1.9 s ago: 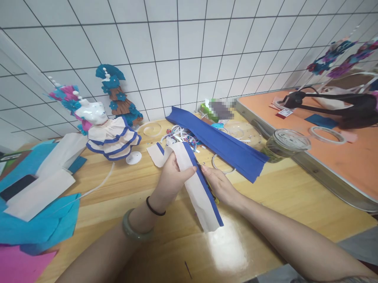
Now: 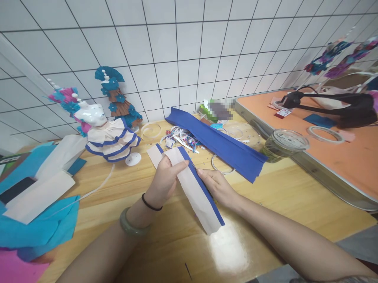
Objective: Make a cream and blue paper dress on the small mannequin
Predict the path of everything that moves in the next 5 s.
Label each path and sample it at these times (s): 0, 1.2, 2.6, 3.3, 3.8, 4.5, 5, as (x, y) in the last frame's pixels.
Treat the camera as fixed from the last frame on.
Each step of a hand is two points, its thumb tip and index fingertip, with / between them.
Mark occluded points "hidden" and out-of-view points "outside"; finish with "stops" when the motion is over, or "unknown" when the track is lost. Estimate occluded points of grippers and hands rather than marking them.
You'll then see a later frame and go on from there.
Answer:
yellow and black cutter: hidden (207, 175) (206, 183) stops
left hand: (191, 161)/(186, 154) (186, 157)/(182, 148) (197, 167)/(194, 161) (199, 168)/(195, 163) (199, 168)/(195, 164) (199, 168)/(194, 161) (199, 165)/(197, 163)
right hand: (198, 170)/(202, 186) (204, 158)/(200, 175) (200, 164)/(199, 184) (200, 164)/(203, 188) (200, 164)/(205, 189) (200, 164)/(201, 186) (200, 164)/(202, 185)

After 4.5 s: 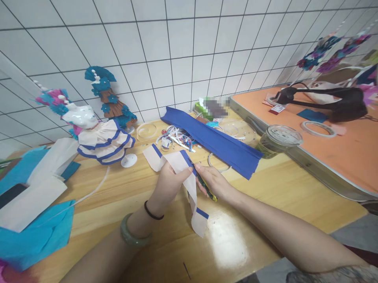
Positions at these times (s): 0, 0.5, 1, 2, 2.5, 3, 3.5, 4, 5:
cream paper strip with blue edge: (190, 180) (188, 179) (182, 181) (183, 178) (190, 182) (192, 184) stops
left hand: (195, 167)/(190, 160) (195, 164)/(192, 162) (184, 159)/(183, 156) (185, 160)/(184, 155) (192, 167)/(191, 164) (196, 169)/(192, 159) stops
right hand: (196, 163)/(198, 186) (195, 164)/(198, 184) (191, 171)/(201, 189) (195, 166)/(195, 188) stops

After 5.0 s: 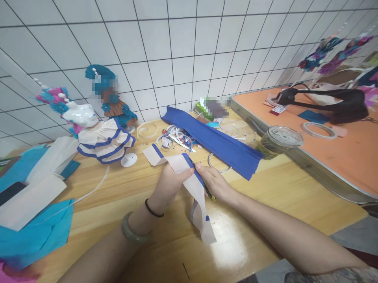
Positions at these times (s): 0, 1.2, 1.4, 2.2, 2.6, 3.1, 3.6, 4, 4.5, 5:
cream paper strip with blue edge: (193, 184) (190, 182) (189, 184) (189, 184) (187, 184) (186, 185) (181, 179) (178, 179) (186, 186) (191, 187)
yellow and black cutter: (206, 187) (206, 188) (206, 187) (205, 184) (204, 180) (204, 182) (215, 162) (219, 158) (203, 182) (204, 186)
left hand: (196, 168)/(194, 160) (179, 152)/(183, 159) unknown
right hand: (196, 164)/(200, 189) (194, 167)/(198, 187) (191, 170)/(200, 188) (196, 165)/(202, 191) (197, 162)/(200, 185) (195, 165)/(202, 188) (208, 146)/(206, 161) (217, 142)/(209, 157) (195, 165)/(202, 191) (193, 165)/(196, 187)

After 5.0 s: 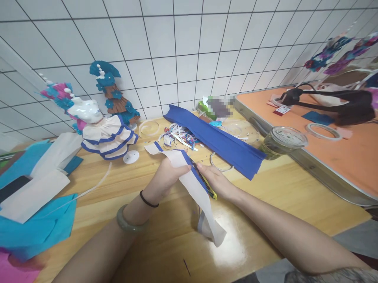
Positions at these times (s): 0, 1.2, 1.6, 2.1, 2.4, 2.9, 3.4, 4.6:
yellow and black cutter: (207, 184) (209, 190) (210, 191) (211, 192) (212, 191) (214, 193) hidden hidden
left hand: (193, 166)/(189, 154) (195, 167)/(192, 160) (196, 167)/(193, 160) (195, 167)/(192, 154) (196, 167)/(191, 153) (196, 166)/(194, 160) (185, 153)/(191, 165) (184, 157)/(182, 148)

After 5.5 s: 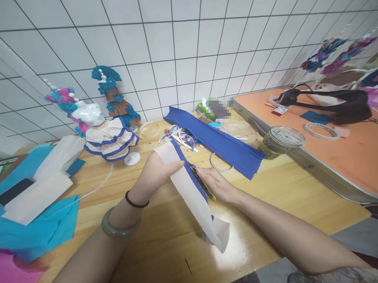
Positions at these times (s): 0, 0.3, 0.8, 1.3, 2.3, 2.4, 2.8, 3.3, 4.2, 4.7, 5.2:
cream paper strip with blue edge: (190, 192) (187, 191) (182, 190) (183, 194) (194, 196) (195, 196) (195, 197) (197, 197) (199, 197) stops
yellow and black cutter: (203, 185) (205, 173) (223, 156) (211, 172) (206, 188) (206, 188) (207, 190) (209, 193) hidden hidden hidden
left hand: (186, 162)/(184, 149) (184, 160)/(181, 146) (175, 154)/(171, 140) (179, 157)/(178, 145) (194, 168)/(192, 162) (194, 169)/(193, 163) (196, 169)/(195, 161) (196, 169)/(194, 163) (197, 169)/(194, 163) (199, 168)/(195, 162) (185, 153)/(190, 166)
right hand: (197, 169)/(202, 190) (203, 156)/(197, 173) (223, 142)/(216, 152) (208, 152)/(202, 172) (199, 166)/(198, 187) (199, 166)/(197, 185) (198, 166)/(195, 182) (198, 165)/(196, 183) (198, 165)/(199, 182) stops

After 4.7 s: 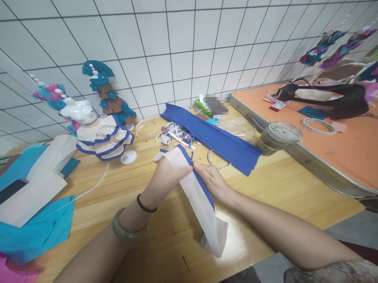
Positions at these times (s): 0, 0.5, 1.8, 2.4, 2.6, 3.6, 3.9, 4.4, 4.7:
cream paper strip with blue edge: (196, 195) (196, 193) (192, 195) (192, 196) (191, 196) (192, 197) (188, 200) (183, 202) (187, 199)
yellow and black cutter: hidden hidden (201, 184) (193, 174) (191, 171) (197, 175) (200, 176) (215, 173) (215, 164)
left hand: (195, 166)/(192, 160) (181, 151)/(187, 164) (182, 157)/(178, 147) (183, 157)/(180, 147) (184, 156)/(182, 147) (182, 155)/(179, 144) (181, 158)/(179, 149) (178, 158)/(177, 148) (177, 158)/(176, 146)
right hand: (194, 163)/(196, 180) (194, 162)/(197, 178) (193, 165)/(194, 183) (191, 168)/(199, 182) (189, 170)/(198, 182) (195, 164)/(200, 185) (195, 161)/(195, 182) (201, 159)/(204, 181) (209, 144)/(203, 165)

